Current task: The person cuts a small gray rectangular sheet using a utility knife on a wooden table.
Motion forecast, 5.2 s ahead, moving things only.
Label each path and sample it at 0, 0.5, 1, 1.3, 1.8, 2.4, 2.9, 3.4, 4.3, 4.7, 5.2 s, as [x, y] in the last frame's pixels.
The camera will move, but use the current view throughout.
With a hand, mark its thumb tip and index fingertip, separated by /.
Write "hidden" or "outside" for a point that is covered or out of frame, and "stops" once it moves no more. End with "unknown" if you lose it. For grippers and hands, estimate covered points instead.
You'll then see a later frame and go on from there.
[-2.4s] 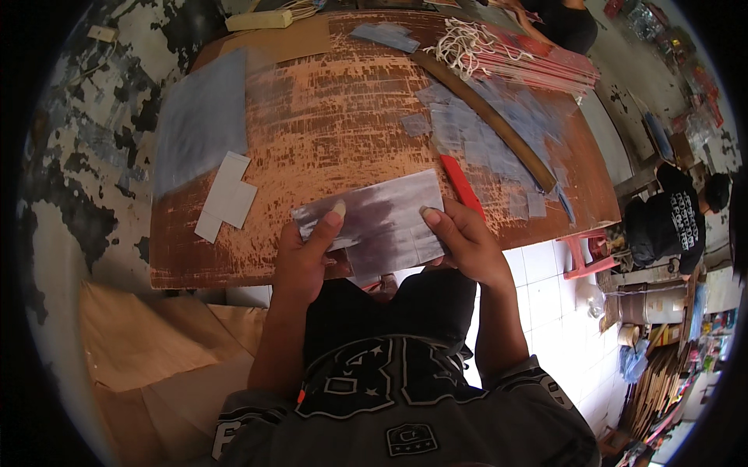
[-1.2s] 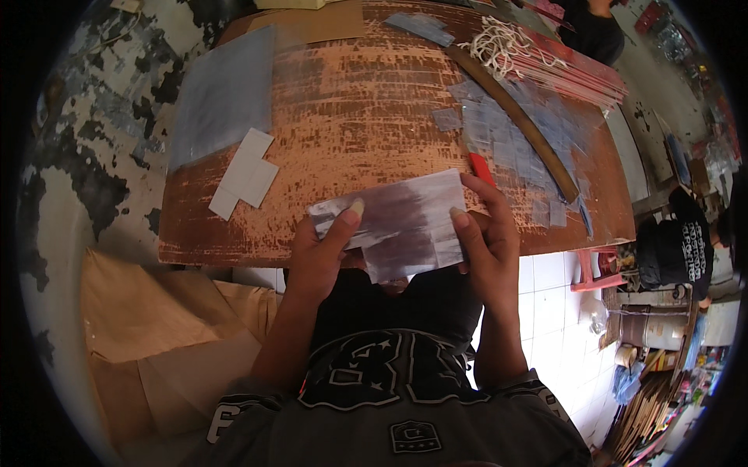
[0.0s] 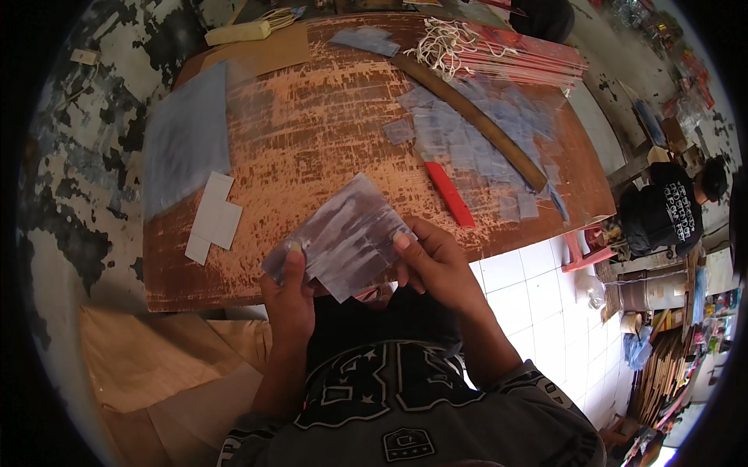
gray translucent notched plastic sheet: [345, 239] [355, 250] [318, 235] [317, 196] [323, 209] [335, 211] stops
red utility knife: [448, 193] [448, 193] [448, 193] [448, 193] [448, 193] [443, 183] [398, 203] [360, 215] stops
left hand: [289, 253]/[289, 240] [286, 250]/[310, 246] [334, 174]/[321, 188] [333, 131]/[320, 152] [336, 140]/[325, 156] [343, 147]/[331, 162] stops
right hand: [401, 233]/[389, 241] [401, 237]/[395, 250] [357, 217]/[354, 230] [343, 179]/[343, 194] [357, 186]/[360, 193] [444, 188]/[457, 173] [406, 223]/[396, 189] [382, 238]/[352, 199] [382, 233]/[351, 197] [384, 232]/[355, 198] [394, 235]/[353, 197]

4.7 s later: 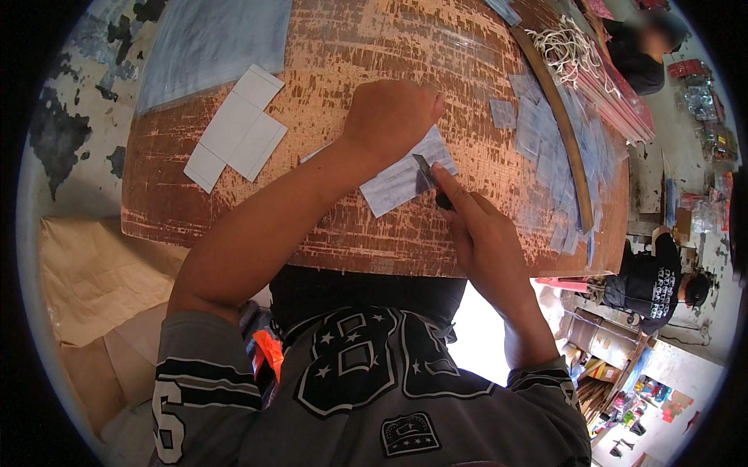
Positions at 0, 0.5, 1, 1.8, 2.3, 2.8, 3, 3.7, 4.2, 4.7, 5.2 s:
red utility knife: [441, 190] [441, 191] [441, 197] [453, 225] [440, 194] [437, 189] [440, 194] [451, 216] [457, 226] [439, 188] [439, 189]
right hand: [454, 219]/[442, 170] [461, 225]/[439, 167] [464, 237]/[441, 177] [474, 255]/[455, 205] [452, 230]/[443, 175] [457, 227]/[438, 169] [463, 233]/[441, 172] [473, 248]/[451, 193] [473, 249]/[460, 204] [452, 217]/[441, 167] [453, 217]/[439, 169]

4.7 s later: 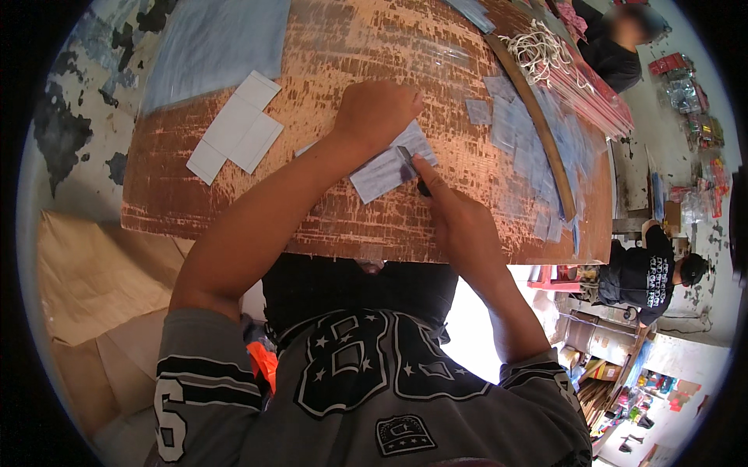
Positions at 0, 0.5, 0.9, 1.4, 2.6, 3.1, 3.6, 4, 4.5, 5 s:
red utility knife: [422, 180] [422, 181] [427, 187] [437, 207] [422, 182] [425, 182] [430, 196] [437, 207] [465, 240] [512, 171]
right hand: [436, 208]/[422, 160] [437, 207]/[421, 162] [451, 216]/[426, 167] [458, 235]/[434, 184] [435, 209]/[422, 163] [446, 211]/[423, 162] [451, 226]/[429, 178] [458, 236]/[435, 187] [478, 254]/[467, 211] [506, 183]/[526, 160]

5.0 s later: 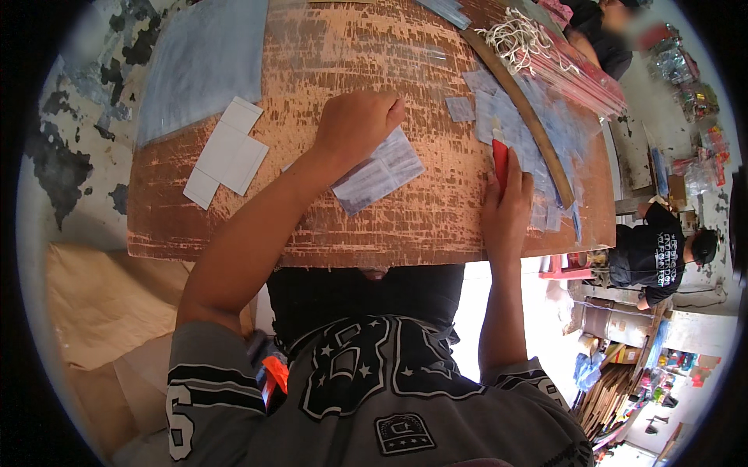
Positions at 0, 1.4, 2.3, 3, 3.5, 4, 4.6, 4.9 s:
gray translucent notched plastic sheet: [367, 167] [361, 186] [370, 167] [365, 171] [365, 196] [415, 152] [463, 126] [451, 138]
left hand: [402, 104]/[383, 117] [427, 126]/[402, 133] [408, 92]/[382, 110] [415, 96]/[386, 116] [430, 147]/[406, 146] [415, 108]/[398, 100] [449, 129]/[439, 144] [436, 147]/[430, 150]
right hand: [496, 177]/[514, 151] [399, 172]/[400, 169] [406, 180]/[395, 171] [404, 184]/[393, 174] [397, 184]/[392, 170] [451, 164]/[443, 160] [509, 162]/[492, 152] [487, 171]/[484, 155]

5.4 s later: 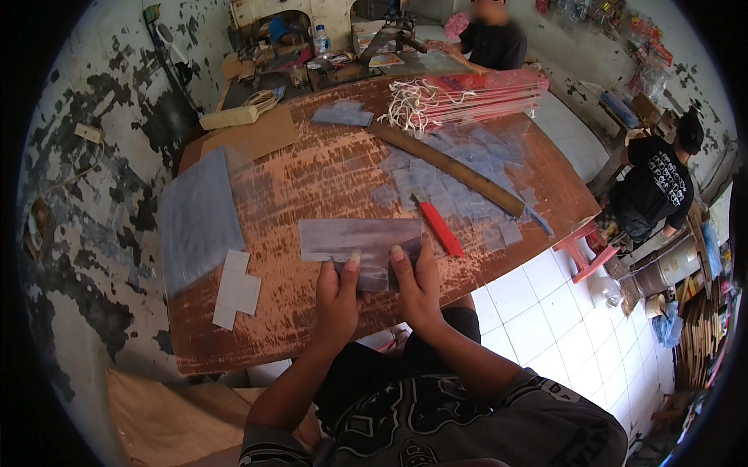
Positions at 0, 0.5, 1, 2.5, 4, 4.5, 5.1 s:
gray translucent notched plastic sheet: [362, 245] [355, 255] [363, 266] [373, 265] [383, 244] [371, 259] [376, 252]
left hand: [354, 257]/[358, 265] [343, 268]/[350, 273] [352, 280]/[358, 288] [353, 290]/[356, 283] [350, 300]/[347, 277] [346, 300]/[341, 275] [348, 306]/[342, 283]
right hand: [400, 250]/[402, 244] [394, 255]/[388, 254] [399, 253]/[392, 250] [403, 259]/[406, 250] [423, 239]/[420, 228] [411, 249]/[406, 247] [415, 243]/[410, 233]

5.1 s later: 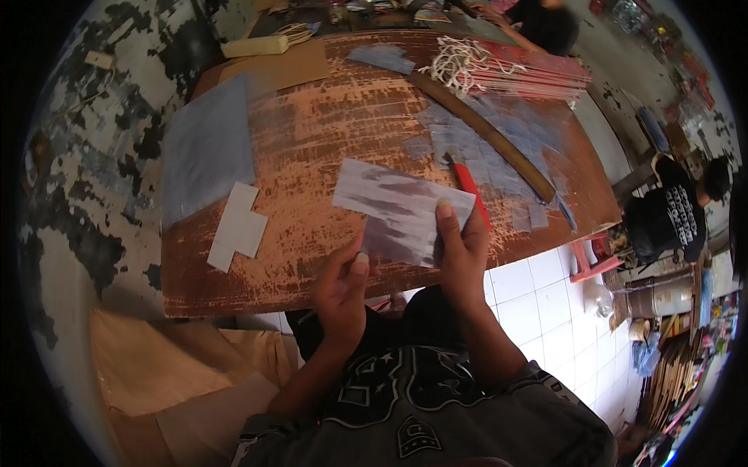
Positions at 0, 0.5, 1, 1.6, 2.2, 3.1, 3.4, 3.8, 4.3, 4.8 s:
gray translucent notched plastic sheet: [402, 208] [400, 212] [391, 219] [388, 224] [388, 226] [362, 266] [356, 276] [363, 267] [379, 243] [375, 251]
left hand: [361, 263]/[357, 236] [363, 269]/[356, 247] [362, 267]/[347, 251] [374, 274]/[349, 263] [357, 264]/[349, 251] [340, 287]/[306, 216] [337, 298]/[319, 226] [342, 280]/[327, 223] [324, 254]/[307, 227] [312, 253]/[299, 232]
right hand: [447, 206]/[441, 194] [445, 210]/[436, 202] [435, 217]/[427, 212] [430, 225]/[426, 213] [433, 223]/[427, 211] [405, 242]/[390, 238] [399, 248]/[384, 243] [407, 243]/[392, 235] [420, 242]/[420, 231] [415, 249]/[414, 234]

